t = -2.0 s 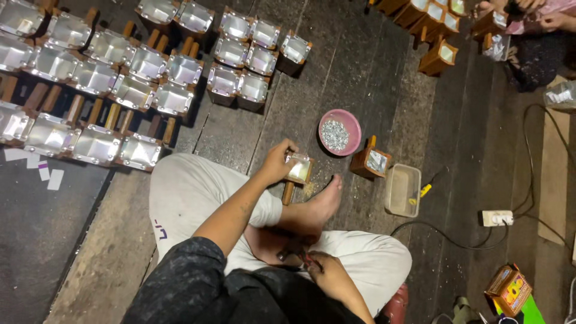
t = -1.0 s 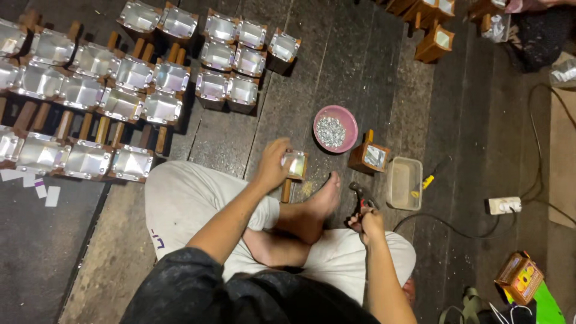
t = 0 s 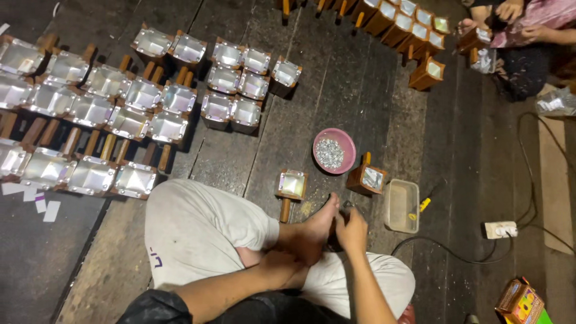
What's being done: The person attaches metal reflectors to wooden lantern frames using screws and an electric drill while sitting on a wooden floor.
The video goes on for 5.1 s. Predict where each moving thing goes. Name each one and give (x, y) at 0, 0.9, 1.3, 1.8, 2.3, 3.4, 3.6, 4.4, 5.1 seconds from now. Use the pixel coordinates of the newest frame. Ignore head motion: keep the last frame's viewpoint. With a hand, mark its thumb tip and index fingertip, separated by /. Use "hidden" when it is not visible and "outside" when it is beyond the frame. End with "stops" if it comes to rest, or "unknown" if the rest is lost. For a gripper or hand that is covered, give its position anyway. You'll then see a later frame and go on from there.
claw hammer with red and black handle: (345, 216) (343, 235) stops
left hand: (303, 265)/(297, 266) (303, 267)/(297, 266) (306, 261)/(301, 266) (304, 267)/(295, 267) (293, 230)/(293, 220) (281, 264)/(289, 251) (272, 265)/(281, 254) (275, 263)/(287, 247) (285, 257)/(291, 241)
right hand: (339, 215)/(343, 213) (337, 163)/(331, 162) (331, 154)/(336, 156) (320, 158)/(319, 158) (294, 176)/(292, 173) (296, 178)/(296, 177) (294, 176)/(296, 175) (298, 178)/(297, 175) (300, 176)/(299, 176)

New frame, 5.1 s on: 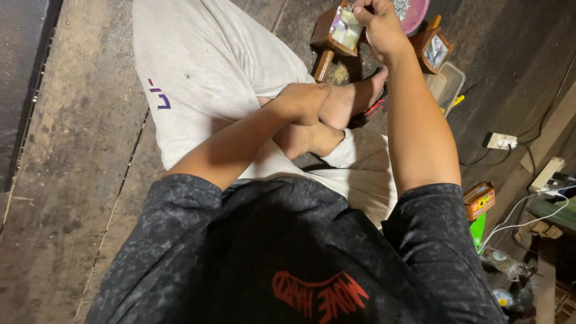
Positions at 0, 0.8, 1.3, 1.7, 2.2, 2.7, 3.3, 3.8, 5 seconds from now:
claw hammer with red and black handle: (375, 106) (375, 106) (375, 106) (375, 106) (375, 106) (375, 106) (383, 94) (407, 43) (396, 99)
left hand: (314, 114)/(323, 98) (308, 110)/(320, 104) (334, 20)/outside (343, 4)/outside (345, 2)/outside (348, 1)/outside (342, 2)/outside (339, 13)/outside (330, 16)/outside
right hand: (355, 9)/(356, 9) (352, 8)/(354, 6) (352, 3)/(354, 1) (351, 5)/(352, 1) (351, 2)/(351, 1) (351, 3)/outside (369, 95)/(375, 102) (380, 63)/(410, 47) (384, 98)/(392, 94)

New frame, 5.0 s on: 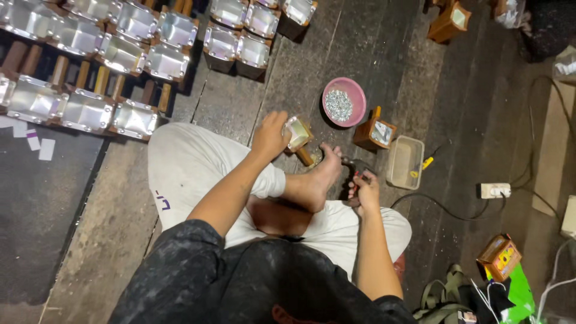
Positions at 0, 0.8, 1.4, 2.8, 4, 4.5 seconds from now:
wooden lantern frame with handle and metal lining: (296, 134) (294, 150) (297, 151) (295, 155) stops
left hand: (287, 131)/(286, 122) (288, 147)/(290, 133) (292, 148)/(291, 134) (293, 142)/(301, 130) stops
right hand: (355, 176)/(362, 171) (378, 135)/(380, 130) (365, 127)/(365, 123) (302, 146)/(303, 139) (298, 141)/(295, 139) (290, 138)/(291, 135)

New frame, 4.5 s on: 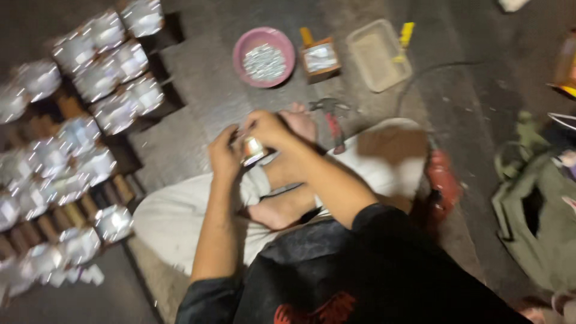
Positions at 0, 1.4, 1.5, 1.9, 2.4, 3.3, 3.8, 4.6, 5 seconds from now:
red electric drill: (440, 184) (483, 157) (476, 147) (308, 119) (252, 120) (239, 124) (220, 126) (226, 127) (354, 118)
right hand: (244, 132)/(244, 127) (490, 181)/(505, 164) (483, 182)/(514, 143) (356, 146)/(363, 89) (300, 135)/(293, 84) (282, 134)/(271, 91) (266, 135)/(243, 100) (260, 140)/(244, 99) (388, 146)/(406, 93)

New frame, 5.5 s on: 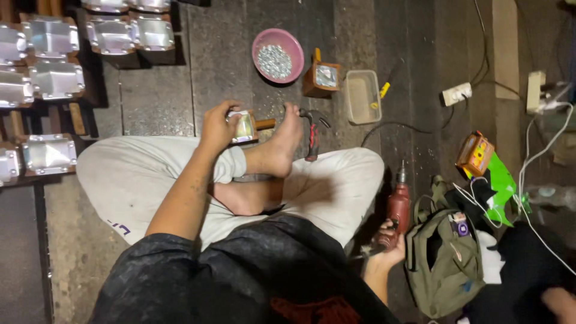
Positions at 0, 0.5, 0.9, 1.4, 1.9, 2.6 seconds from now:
red electric drill: (398, 212) (374, 213) (374, 209) hidden hidden hidden
right hand: (402, 231)/(390, 218) (381, 226)/(369, 215) (389, 207)/(405, 210) (279, 71)/(278, 67) (279, 76)/(278, 71) (270, 89)/(267, 84)

